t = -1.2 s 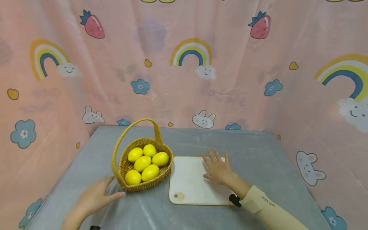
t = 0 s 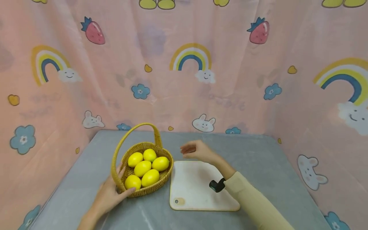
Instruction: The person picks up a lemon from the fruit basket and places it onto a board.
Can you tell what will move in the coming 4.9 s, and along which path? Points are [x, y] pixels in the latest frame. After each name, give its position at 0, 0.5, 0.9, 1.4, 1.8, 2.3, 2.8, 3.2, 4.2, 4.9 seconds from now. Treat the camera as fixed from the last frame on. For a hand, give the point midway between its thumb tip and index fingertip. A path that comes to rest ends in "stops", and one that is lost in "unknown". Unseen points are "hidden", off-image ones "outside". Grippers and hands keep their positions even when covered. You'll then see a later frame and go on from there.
yellow lemon: [160, 164] [160, 164] [160, 164] [160, 164] [162, 166] [168, 160] [204, 163] [221, 167] stops
right hand: [187, 152] [164, 153] [158, 155] [159, 161] [161, 167] [168, 161] [203, 162] [218, 164] [220, 162] [185, 151]

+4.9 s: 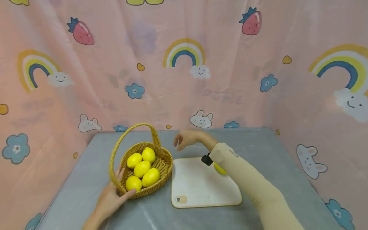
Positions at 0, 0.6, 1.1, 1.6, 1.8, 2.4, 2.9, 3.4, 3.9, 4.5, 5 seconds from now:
yellow lemon: [151, 178] [151, 178] [151, 178] [152, 177] [152, 177] [156, 172] [186, 163] [201, 166] [203, 170] stops
right hand: [182, 149] [152, 164] [146, 175] [150, 178] [153, 179] [157, 172] [185, 162] [200, 164] stops

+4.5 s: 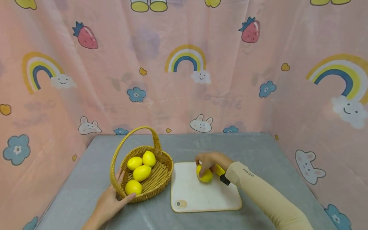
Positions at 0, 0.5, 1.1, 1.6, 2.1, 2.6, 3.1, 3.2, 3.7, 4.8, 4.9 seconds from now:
yellow lemon: [141, 173] [141, 173] [141, 173] [141, 173] [141, 173] [141, 173] [140, 174] [139, 174] [154, 180] [172, 167] [175, 167]
right hand: [203, 171] [202, 170] [203, 166] [205, 164] [191, 155] [155, 165] [141, 176] [142, 177] [153, 181] [172, 166] [175, 165]

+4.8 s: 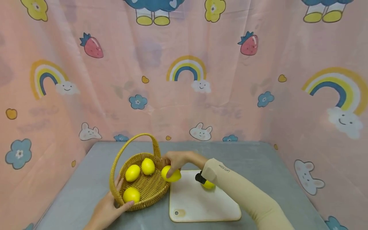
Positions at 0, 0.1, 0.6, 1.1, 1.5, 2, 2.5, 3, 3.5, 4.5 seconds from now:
yellow lemon: [171, 174] [173, 174] [183, 174] [189, 178] [190, 180] [189, 180] [187, 181] [180, 188] stops
right hand: [171, 173] [173, 172] [183, 172] [189, 177] [190, 178] [191, 178] [191, 175] [184, 168] [171, 159] [148, 169]

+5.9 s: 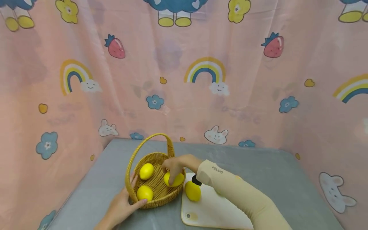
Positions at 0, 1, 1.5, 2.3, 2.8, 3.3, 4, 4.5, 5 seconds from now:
yellow lemon: [174, 179] [223, 186] [238, 197] [244, 211] [246, 214] [245, 214] [240, 218] stops
right hand: [173, 179] [220, 180] [234, 191] [240, 203] [240, 206] [240, 203] [225, 189] [180, 180] [156, 189]

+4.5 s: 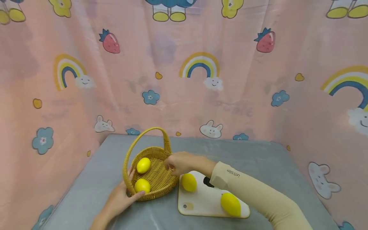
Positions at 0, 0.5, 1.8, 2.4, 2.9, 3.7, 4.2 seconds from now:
yellow lemon: [142, 187] [142, 187] [145, 186] [146, 187] [152, 184] [169, 175] [180, 177]
right hand: [176, 173] [152, 182] [156, 185] [151, 188] [157, 185] [169, 174] [182, 178]

